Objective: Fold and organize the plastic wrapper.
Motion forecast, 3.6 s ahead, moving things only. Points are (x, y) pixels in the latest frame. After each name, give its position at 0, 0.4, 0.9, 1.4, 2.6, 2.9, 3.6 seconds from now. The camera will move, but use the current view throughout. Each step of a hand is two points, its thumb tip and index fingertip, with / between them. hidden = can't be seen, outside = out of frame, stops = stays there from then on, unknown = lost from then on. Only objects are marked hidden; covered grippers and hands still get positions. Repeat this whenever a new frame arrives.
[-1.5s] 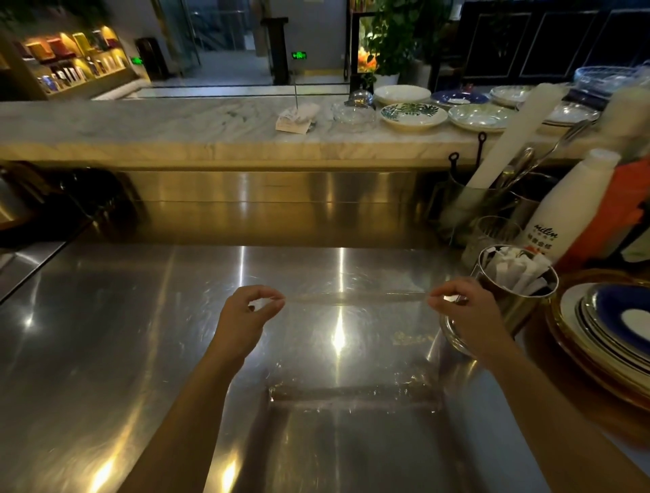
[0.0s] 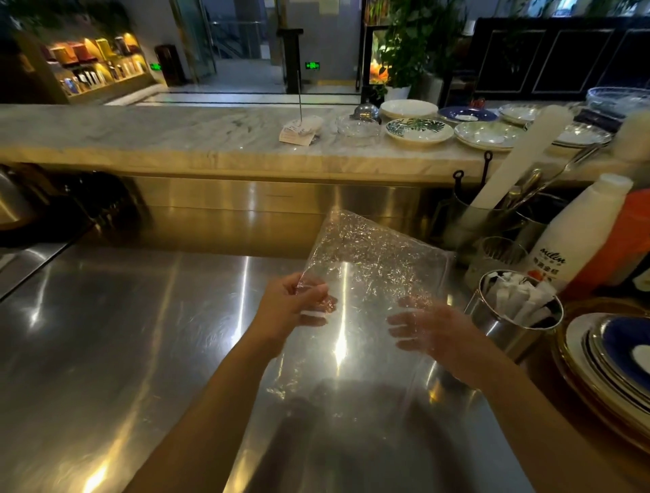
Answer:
clear plastic wrapper: (361, 310) (359, 304) (371, 317) (388, 341) (351, 336) (350, 340) (344, 340)
left hand: (327, 289)/(327, 288) (324, 286)/(324, 284) (324, 293)/(323, 297) (322, 309)/(332, 302) (331, 346)/(327, 335) (332, 346)/(311, 320) (327, 347)/(325, 337)
right hand: (409, 313)/(393, 303) (408, 306)/(390, 301) (414, 313)/(401, 304) (421, 320)/(408, 311) (402, 303)/(389, 300) (370, 335)/(382, 309) (355, 335)/(368, 330)

